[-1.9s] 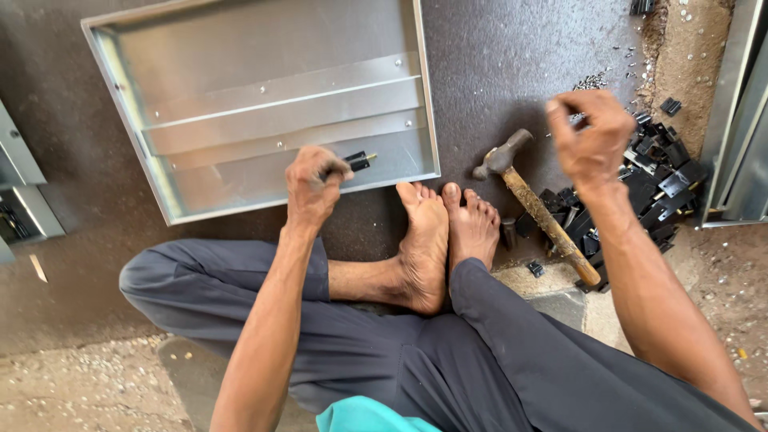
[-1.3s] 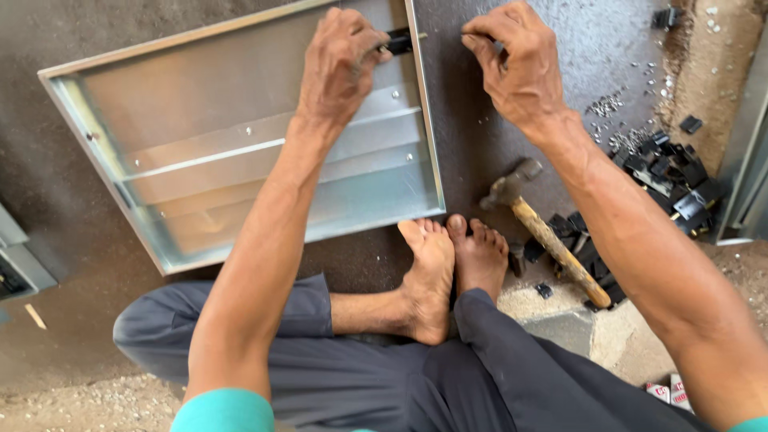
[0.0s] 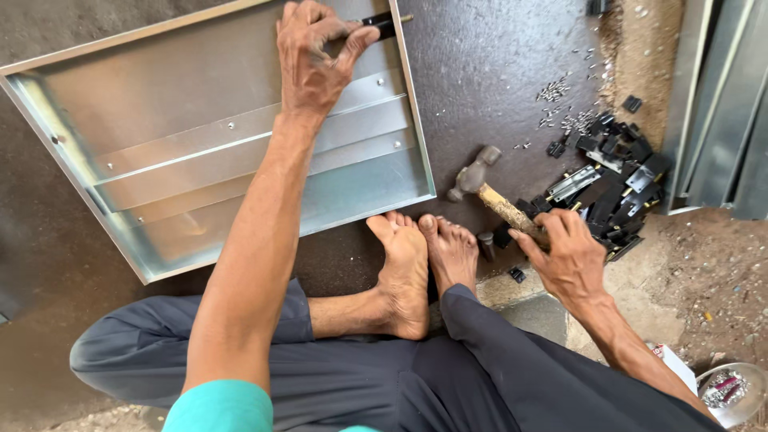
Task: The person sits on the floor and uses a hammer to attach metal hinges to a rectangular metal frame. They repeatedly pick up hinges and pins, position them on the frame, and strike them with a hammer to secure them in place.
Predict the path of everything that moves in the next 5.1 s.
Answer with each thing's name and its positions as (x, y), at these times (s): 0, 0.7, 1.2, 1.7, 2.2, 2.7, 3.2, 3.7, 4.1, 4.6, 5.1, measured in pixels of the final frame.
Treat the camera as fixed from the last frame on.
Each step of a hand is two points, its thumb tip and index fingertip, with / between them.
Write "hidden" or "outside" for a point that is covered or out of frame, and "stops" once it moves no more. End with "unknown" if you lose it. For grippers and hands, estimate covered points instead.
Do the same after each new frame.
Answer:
wooden-handled hammer: (511, 212) (452, 76) (504, 67) (587, 103) (578, 101) (597, 95) (501, 128) (566, 69) (474, 61) (533, 149) (512, 146)
thin steel punch: hidden hidden hidden hidden (555, 183) (542, 183) outside (381, 4) outside (520, 214) (526, 217)
left hand: (375, 34)/(357, 25) (374, 43)/(362, 37) (372, 58)/(364, 38) (540, 232)/(543, 227) (546, 245)/(544, 215) (523, 189)/(522, 177) outside (385, 15)/outside outside (489, 244)/(489, 238) (384, 12)/outside
right hand: (513, 233)/(539, 218) (467, 118)/(478, 135) (513, 113)/(512, 141) (598, 150)/(588, 175) (593, 148)/(582, 173) (609, 151)/(599, 178) (518, 173)/(522, 201) (511, 118)/(524, 146) (518, 133)/(526, 160) (559, 187)/(558, 211) (533, 193)/(539, 218)

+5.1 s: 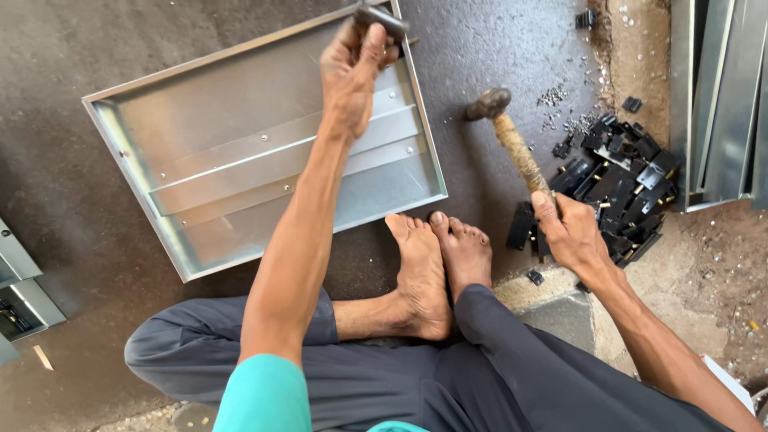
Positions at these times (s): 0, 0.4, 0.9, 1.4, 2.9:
rectangular metal frame: (274, 146) (274, 146) (274, 146) (274, 146) (150, 177)
wooden-handled hammer: (520, 156) (509, 162) (545, 74) (463, 57) hidden
thick dark steel punch: (382, 20) (388, 17) (402, 20) (404, 12) (550, 114)
left hand: (387, 36)/(388, 21) (385, 28)/outside (393, 29)/(394, 3) (388, 24)/outside (269, 108)/(247, 113)
right hand: (538, 196)/(547, 221) (527, 199)/(533, 228) (514, 104)/(517, 126) (498, 109)/(500, 117) (367, 66)/(365, 53)

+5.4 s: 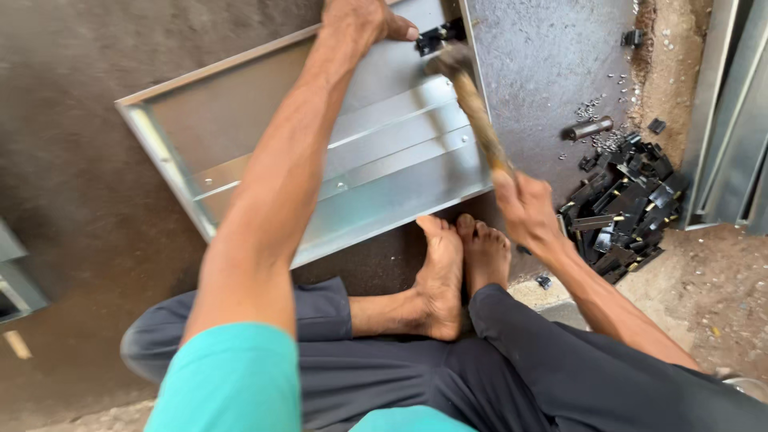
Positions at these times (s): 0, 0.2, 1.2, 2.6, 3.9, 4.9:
rectangular metal frame: hidden (322, 139) (322, 152) (308, 153) (307, 119) (280, 129)
wooden-handled hammer: (480, 126) (604, 99) (541, 126) (551, 143) stops
black hinge with brass pin: (439, 37) (439, 37) (436, 45) (234, 231) stops
black hinge with brass pin: hidden hidden hidden hidden (659, 221) (384, 142)
right hand: (500, 171)/(509, 199) (567, 183)/(549, 190) (548, 183)/(561, 201) (512, 224)/(514, 209) (641, 223)/(666, 205) (579, 123)/(581, 126)

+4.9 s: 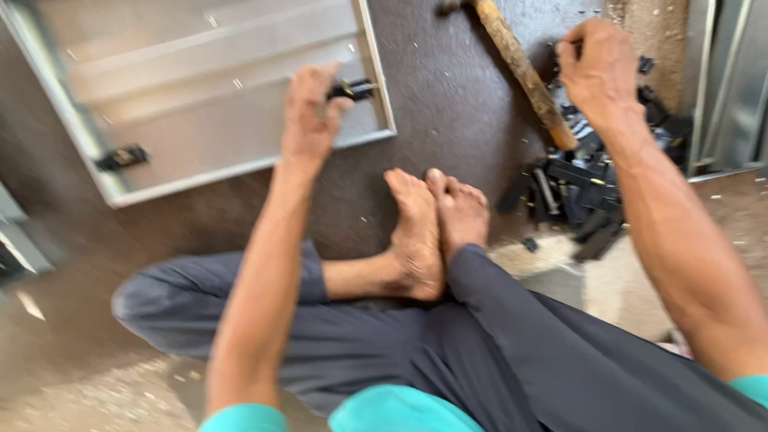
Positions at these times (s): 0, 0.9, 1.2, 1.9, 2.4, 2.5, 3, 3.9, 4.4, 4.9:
rectangular metal frame: (204, 66) (204, 66) (204, 66) (219, 69) (237, 68) stops
wooden-handled hammer: (516, 66) (516, 66) (516, 66) (516, 66) (496, 42) (503, 51) (459, 95) (580, 65) (588, 100) (646, 40)
black hinge with brass pin: (350, 90) (348, 47) (345, 49) (339, 39) (359, 19) (367, 23) (364, 48) (370, 51) stops
thin steel punch: (546, 192) (546, 192) (546, 192) (546, 192) (546, 192) (546, 192) (546, 192) (546, 192) (419, 56) (398, 36)
left hand: (347, 106)/(340, 74) (351, 84)/(353, 77) (358, 84)/(359, 77) (364, 86)/(356, 70) (377, 72)/(368, 55) (379, 74)/(370, 57) (380, 70)/(374, 61) (481, 168)/(491, 152) (440, 90)/(445, 73) (397, 46)/(396, 24)
right hand: (572, 46)/(575, 50) (405, 97)/(406, 89) (400, 99)/(399, 91) (388, 82)/(404, 83) (474, 77)/(506, 45) (508, 83)/(539, 61) (478, 135)/(485, 156) (578, 111)/(578, 142) (587, 144)/(584, 174) (602, 133)/(574, 144)

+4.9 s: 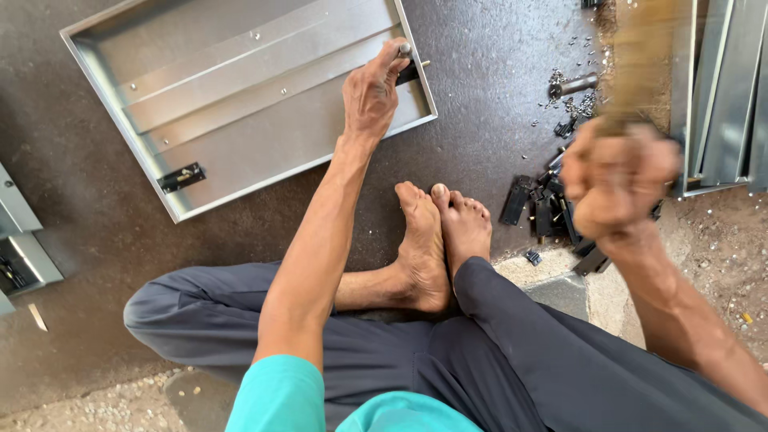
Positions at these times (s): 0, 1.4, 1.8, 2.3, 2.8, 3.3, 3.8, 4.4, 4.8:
wooden-handled hammer: (642, 66) (564, 181) (512, 156) (561, 77) (536, 66) (549, 140) (572, 140) stops
black hinge with brass pin: (407, 72) (407, 72) (407, 72) (407, 72) (407, 72) (429, 72) (424, 71) (421, 70) (403, 47)
thin steel punch: (403, 52) hidden hidden hidden hidden (558, 228) stops
thick dark steel punch: (574, 85) (449, 11) (399, 40) (411, 50) (411, 48) (548, 170) (549, 203) stops
left hand: (402, 61)/(403, 41) (449, 53)/(452, 24) (394, 60)/(398, 32) (401, 57)/(404, 33) (401, 52)/(403, 24) (417, 79)/(393, 63) (417, 146)/(379, 82) (396, 90)/(387, 76) (397, 149)/(375, 125)
right hand: (602, 150)/(574, 159) (566, 222)/(568, 248) (524, 196)/(532, 224) (506, 144)/(515, 167) (518, 133)/(525, 153) (570, 147)/(585, 149) (586, 95)/(583, 94) (510, 157)/(514, 147) (480, 178)/(477, 168)

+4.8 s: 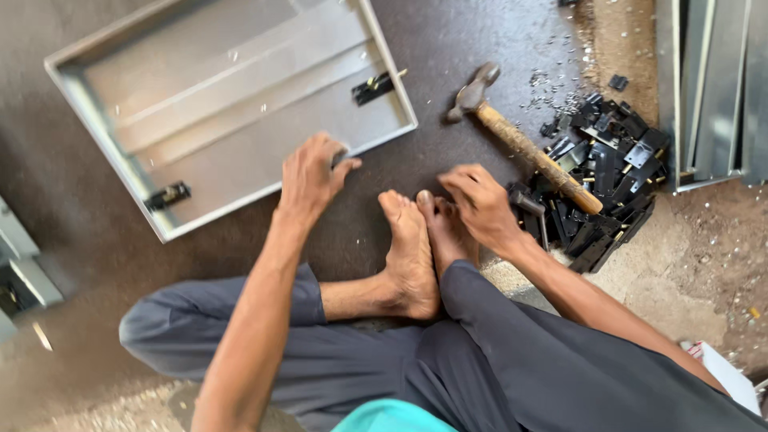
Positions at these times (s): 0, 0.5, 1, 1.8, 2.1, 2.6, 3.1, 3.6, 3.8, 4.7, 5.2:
rectangular metal frame: (234, 96) (225, 101) (225, 107) (232, 116) (227, 111) (230, 101) (240, 93) (239, 79) (236, 76) (212, 103) outside
wooden-handled hammer: (528, 150) (498, 157) (497, 127) (431, 111) (424, 117) (436, 113) (423, 118) (455, 72) (600, 101) (369, 264) (206, 378)
left hand: (366, 159)/(344, 137) (360, 136)/(340, 125) (364, 139)/(350, 127) (368, 141)/(356, 132) (370, 139)/(359, 130) (357, 38)/(339, 35) (370, 40)/(347, 14) (370, 44)/(351, 7) (376, 36)/(351, 9) (287, 179)/(318, 189) outside
right hand: (449, 185)/(445, 175) (449, 137)/(463, 102) (522, 174)/(535, 172) (456, 159)/(469, 182) (448, 164)/(465, 182) (457, 163)/(472, 181) (459, 155)/(472, 183) (465, 141)/(471, 168) (457, 150)/(465, 164) (366, 159)/(350, 137) (78, 302)/(12, 297)

